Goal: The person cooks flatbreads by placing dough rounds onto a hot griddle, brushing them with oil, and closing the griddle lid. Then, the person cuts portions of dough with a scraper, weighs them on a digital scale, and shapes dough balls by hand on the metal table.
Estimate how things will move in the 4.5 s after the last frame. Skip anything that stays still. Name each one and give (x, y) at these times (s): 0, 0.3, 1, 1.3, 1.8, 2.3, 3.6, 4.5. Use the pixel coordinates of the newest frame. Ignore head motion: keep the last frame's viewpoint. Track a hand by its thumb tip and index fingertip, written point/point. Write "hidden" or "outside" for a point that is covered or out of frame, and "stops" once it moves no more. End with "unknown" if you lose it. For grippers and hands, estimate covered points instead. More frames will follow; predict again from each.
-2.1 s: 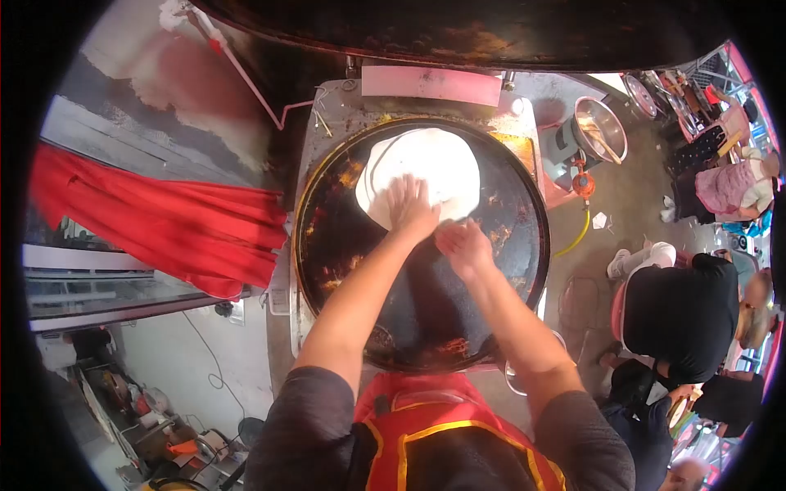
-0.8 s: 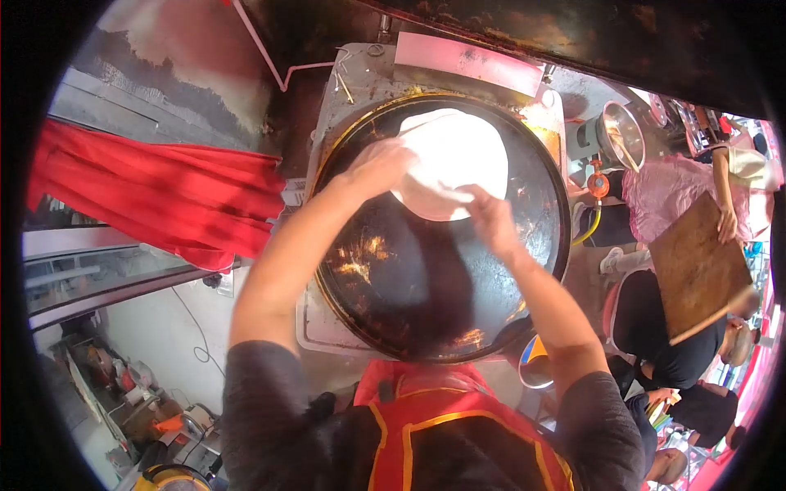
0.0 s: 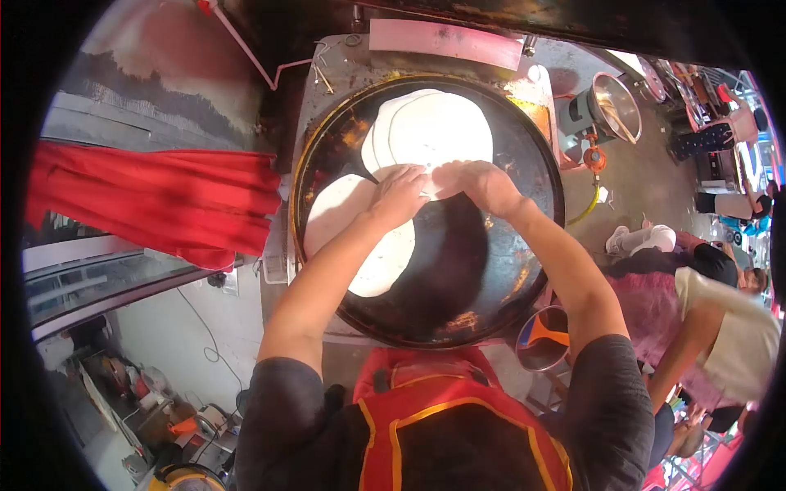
flat dough round: (440, 141) (443, 132) (446, 267) (446, 267) (446, 267) (446, 267) (445, 268) (450, 282)
flat dough round: hidden hidden (426, 145) (428, 143) (355, 193) (360, 207) (510, 193) (510, 193)
flat dough round: hidden hidden hidden hidden (426, 145) (414, 129) stops
left hand: (425, 195)/(427, 176) (422, 157)/(424, 148) (448, 224)/(443, 214) (432, 191)/(431, 184) (388, 157)/(388, 149) (393, 178)/(382, 159) (444, 290)/(422, 258) (370, 228)/(346, 199)
right hand: (463, 183)/(461, 174) (486, 150)/(479, 143) (472, 131)/(477, 127) (467, 120)/(471, 116) (412, 161)/(419, 127) (400, 151)/(405, 120) (456, 287)/(444, 252) (411, 234)/(403, 194)

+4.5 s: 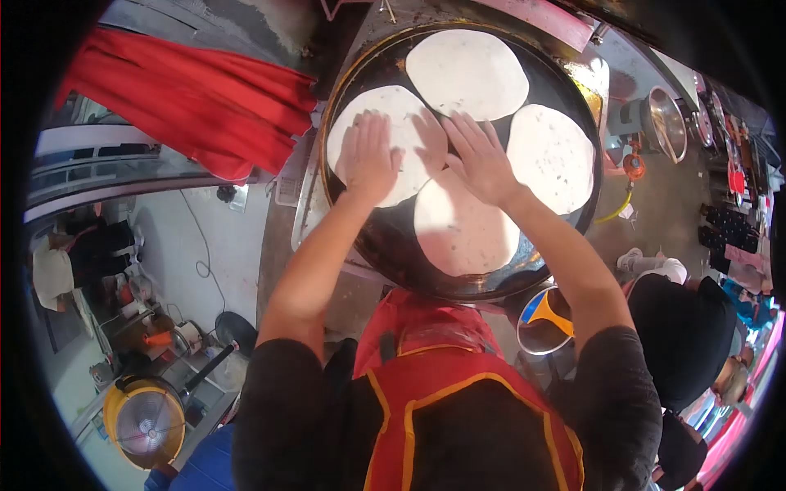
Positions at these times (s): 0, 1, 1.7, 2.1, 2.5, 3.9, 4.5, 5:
steel oil pot: (547, 320) (547, 320) (547, 320) (554, 327) (571, 328) (277, 190) (325, 217) (460, 189)
orange and blue basting brush: (547, 313) (547, 313) (547, 313) (553, 316) (585, 305) (436, 75) (457, 107) (498, 151)
left hand: (403, 152)/(387, 117) (521, 198)/(526, 168) (519, 316)/(507, 306) (526, 324)/(514, 325) (537, 327)/(523, 322) (249, 230)/(254, 245) (290, 260)/(290, 253) (412, 209)/(400, 213)
right hand: (446, 164)/(448, 121) (540, 172)/(557, 149) (614, 326)/(630, 310) (573, 333)/(580, 324) (602, 337)/(606, 326) (432, 68)/(438, 70) (463, 118)/(455, 105) (522, 154)/(516, 149)

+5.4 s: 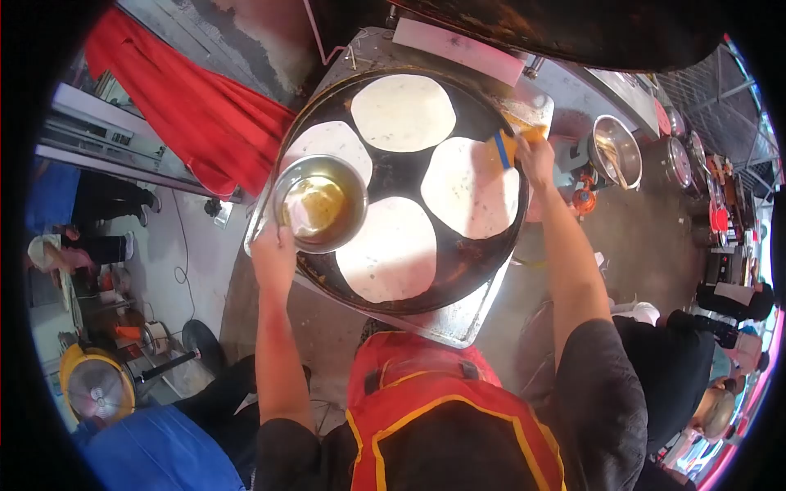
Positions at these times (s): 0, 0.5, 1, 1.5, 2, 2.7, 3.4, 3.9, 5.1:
steel oil pot: (318, 204) (318, 214) (330, 222) (295, 242) (237, 277) (253, 277) (212, 246) (200, 244) (303, 315)
orange and blue basting brush: (512, 145) (510, 188) (467, 239) (393, 213) (353, 256) (371, 269) (357, 145) (311, 199) (341, 276)
left hand: (284, 228)/(281, 233) (277, 240)/(275, 248) (291, 239)/(290, 241) (271, 255)/(270, 259) (222, 300)/(223, 307) (235, 295)/(238, 302) (197, 276)/(199, 284) (190, 277)/(193, 283) (268, 338)/(271, 340)
right hand: (518, 141)/(517, 143) (518, 178)/(516, 180) (469, 250)/(469, 241) (408, 204)/(405, 200) (354, 275)/(337, 257) (381, 271)/(368, 267) (357, 135)/(362, 138) (301, 199)/(313, 194) (523, 85)/(556, 25)

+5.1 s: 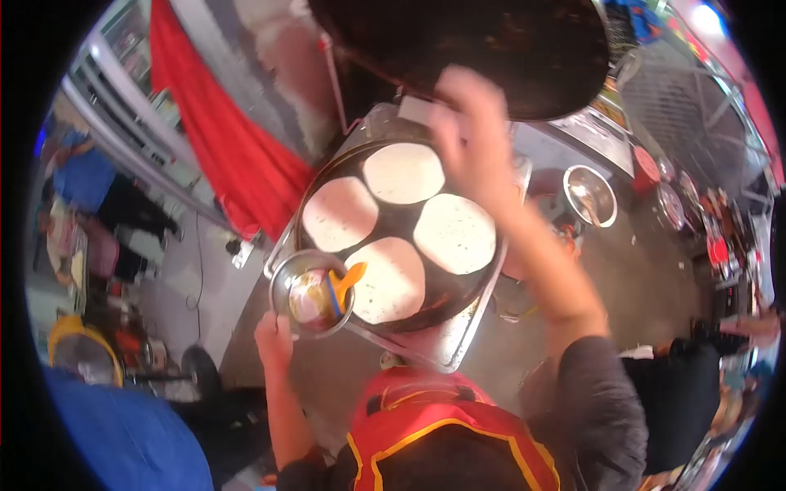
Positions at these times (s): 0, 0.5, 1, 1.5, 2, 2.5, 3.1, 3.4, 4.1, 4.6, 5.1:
steel oil pot: (311, 293) (342, 371) (376, 438) (407, 486) (444, 460) (470, 287) (467, 173) (441, 190) (260, 384) (212, 375) (148, 323)
orange and blue basting brush: (344, 285) (366, 355) (391, 419) (414, 470) (449, 427) (489, 276) (487, 191) (458, 205) (296, 377) (238, 377) (160, 329)
round metal griddle lid: (461, 43) (422, 134) (402, 183) (392, 212) stops

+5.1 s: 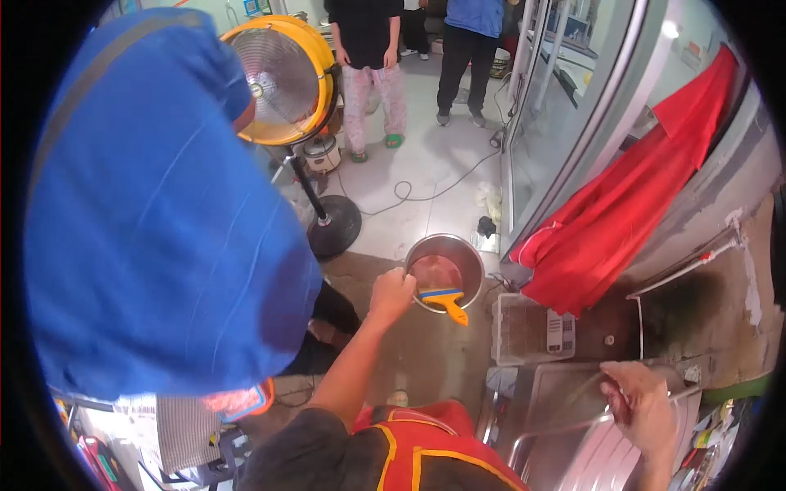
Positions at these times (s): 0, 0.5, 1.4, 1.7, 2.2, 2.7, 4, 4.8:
steel oil pot: (443, 273) (423, 117) (401, 36) (369, 29) (322, 44) stops
orange and blue basting brush: (447, 302) (429, 134) (409, 40) (377, 34) (325, 51) (318, 35) stops
white digital scale: hidden hidden hidden (302, 36) (302, 36) (302, 36) (323, 29) (336, 31)
left hand: (409, 276)/(403, 286) (402, 111)/(398, 119) (393, 33)/(392, 38) (365, 28)/(364, 32) (324, 44)/(325, 47) (345, 30)/(339, 30) stops
right hand: (612, 388)/(615, 369) (499, 138)/(497, 134) (477, 94)/(479, 97) (408, 31)/(408, 33) (399, 30)/(399, 31) (352, 19)/(349, 21) (328, 26)/(327, 28) (344, 31)/(341, 31)

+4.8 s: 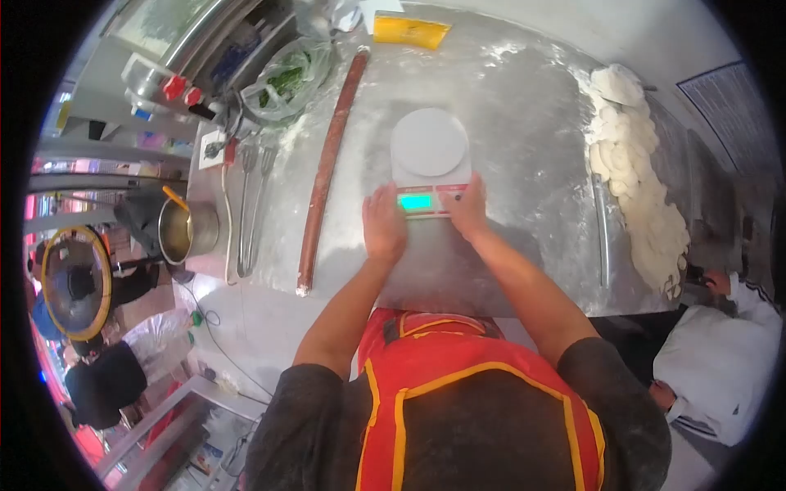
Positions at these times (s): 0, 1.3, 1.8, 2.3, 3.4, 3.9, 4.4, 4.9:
white digital scale: (430, 162) (412, 151) stops
short metal rolling pin: (603, 233) (576, 128) (610, 78) stops
yellow dough scraper: (410, 31) (410, 31) (410, 31) (419, 24) (628, 277) (635, 264) stops
small dough ball: hidden hidden hidden hidden hidden (639, 114) (676, 176) (676, 176)
small dough ball: hidden hidden hidden hidden hidden hidden (634, 121) (672, 157)
left hand: (395, 211)/(388, 187) (453, 260)/(431, 241) (380, 219)/(353, 204) (380, 216)/(354, 207) (617, 109)/(614, 104) (639, 127)/(634, 111) (642, 134)/(632, 121) (620, 177)/(616, 154)
right hand: (438, 195)/(469, 171) (556, 151)/(563, 146) (496, 77)/(510, 55) (440, 36)/(441, 35) (623, 300)/(623, 296) (630, 286)/(630, 283) (631, 286)/(631, 283) (632, 280)/(632, 277)

